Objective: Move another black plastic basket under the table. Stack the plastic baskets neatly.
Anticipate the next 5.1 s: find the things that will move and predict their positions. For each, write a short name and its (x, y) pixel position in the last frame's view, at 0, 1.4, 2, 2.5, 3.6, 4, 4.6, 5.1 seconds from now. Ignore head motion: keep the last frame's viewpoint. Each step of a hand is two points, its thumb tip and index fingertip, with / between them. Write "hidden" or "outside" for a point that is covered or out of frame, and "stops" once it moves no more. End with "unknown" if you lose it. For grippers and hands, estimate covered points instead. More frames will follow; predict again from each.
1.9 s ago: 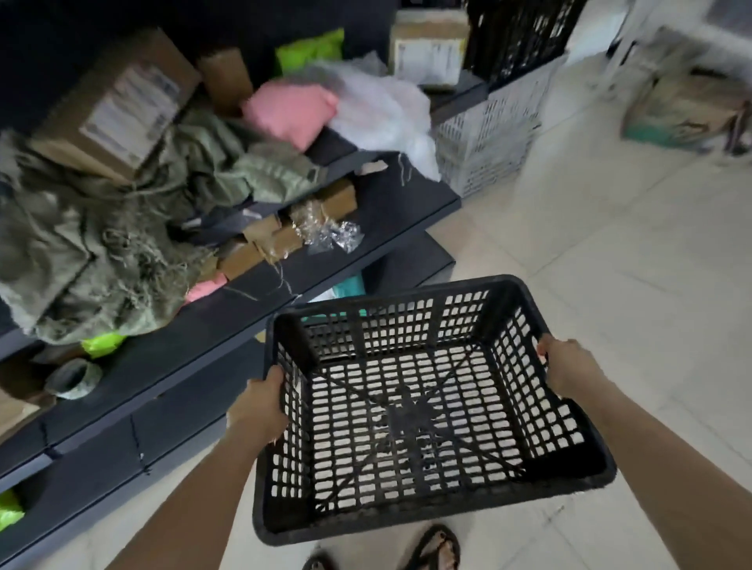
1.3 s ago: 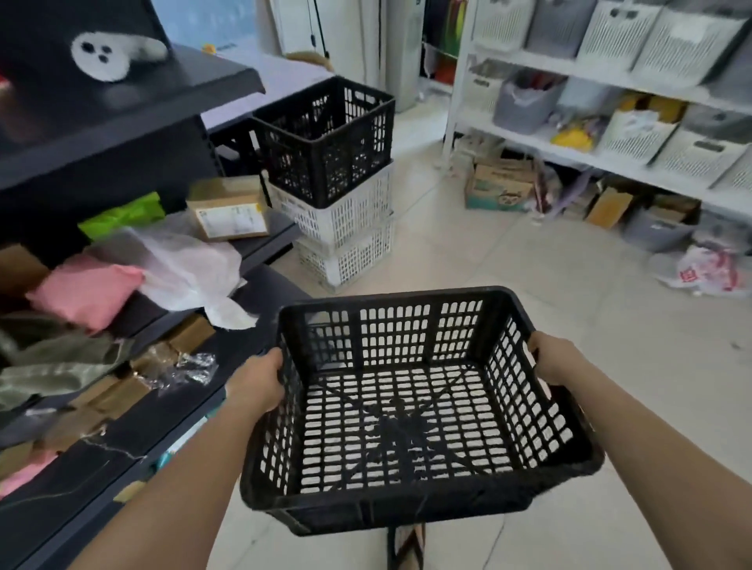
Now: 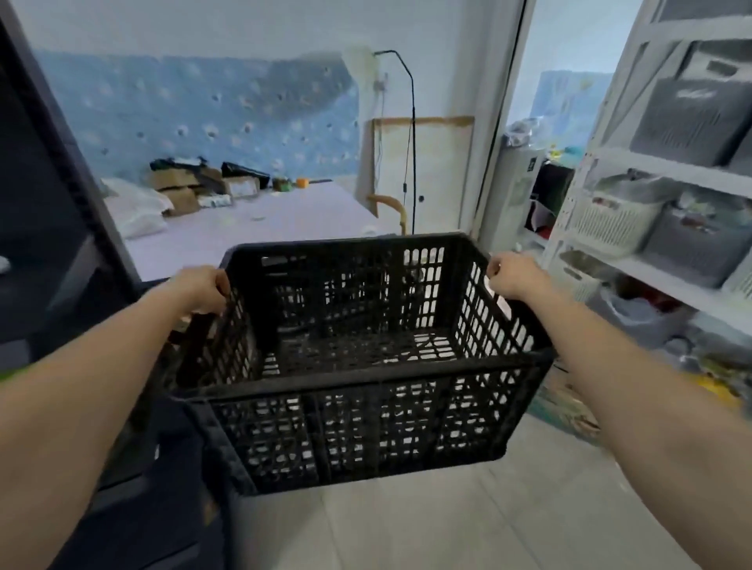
black plastic basket: (364, 364) (333, 254) (336, 255) (337, 254) (337, 250) (339, 262) stops
left hand: (219, 309)/(224, 299) (243, 212)/(244, 208) (253, 211)/(239, 208) (281, 342)/(255, 323) (292, 334)/(276, 325) (311, 395)/(287, 378) (316, 386)/(302, 370) (310, 386)/(294, 375)
right hand: (497, 281)/(486, 278) (406, 189)/(399, 186) (403, 200)/(400, 184) (439, 290)/(431, 280) (412, 295)/(419, 281) (417, 338)/(421, 328) (399, 349)/(409, 341) (403, 344)/(408, 343)

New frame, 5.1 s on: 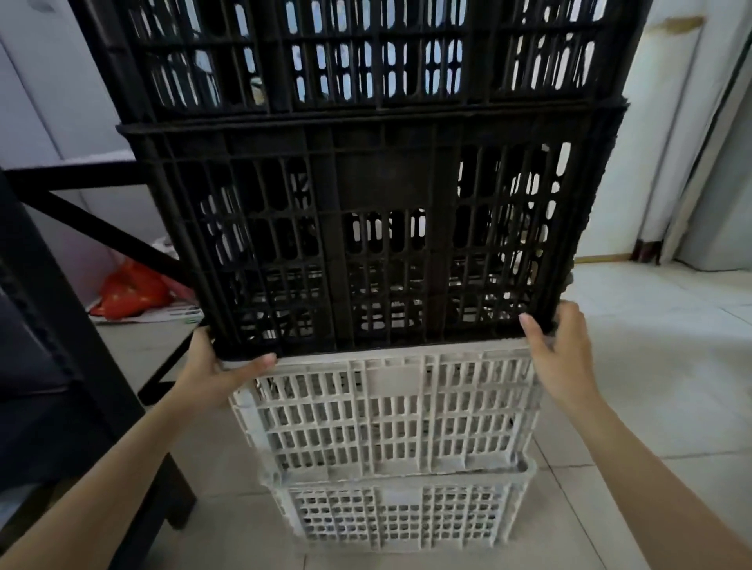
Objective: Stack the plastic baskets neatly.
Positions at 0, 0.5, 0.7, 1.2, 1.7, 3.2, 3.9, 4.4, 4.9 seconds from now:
left hand: (270, 361)/(240, 323) (269, 360)/(229, 326) (269, 359)/(228, 327) (294, 419)/(244, 376) (300, 421)/(229, 381) (305, 492)/(274, 447) unknown
right hand: (523, 315)/(541, 316) (527, 322)/(541, 318) (526, 324)/(545, 326) (503, 405)/(527, 378) (492, 421)/(517, 376) (499, 490)/(510, 454) (632, 229)/(707, 127) (553, 75)/(619, 69) (543, 117)/(579, 111)

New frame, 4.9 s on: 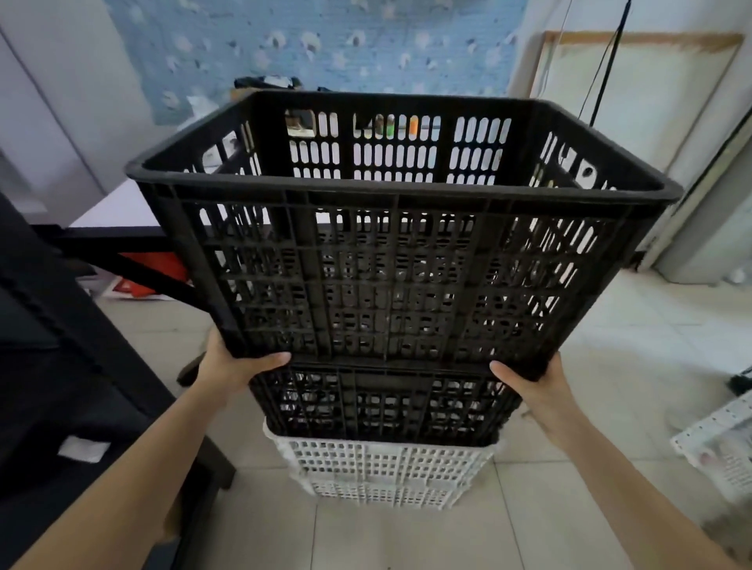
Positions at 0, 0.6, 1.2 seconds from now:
black plastic basket: (394, 235) (388, 205) (382, 202)
left hand: (287, 357)/(250, 325) (298, 313)/(251, 289) (293, 317)/(260, 300)
right hand: (492, 368)/(524, 340) (474, 310)/(498, 288) (472, 309)/(511, 292)

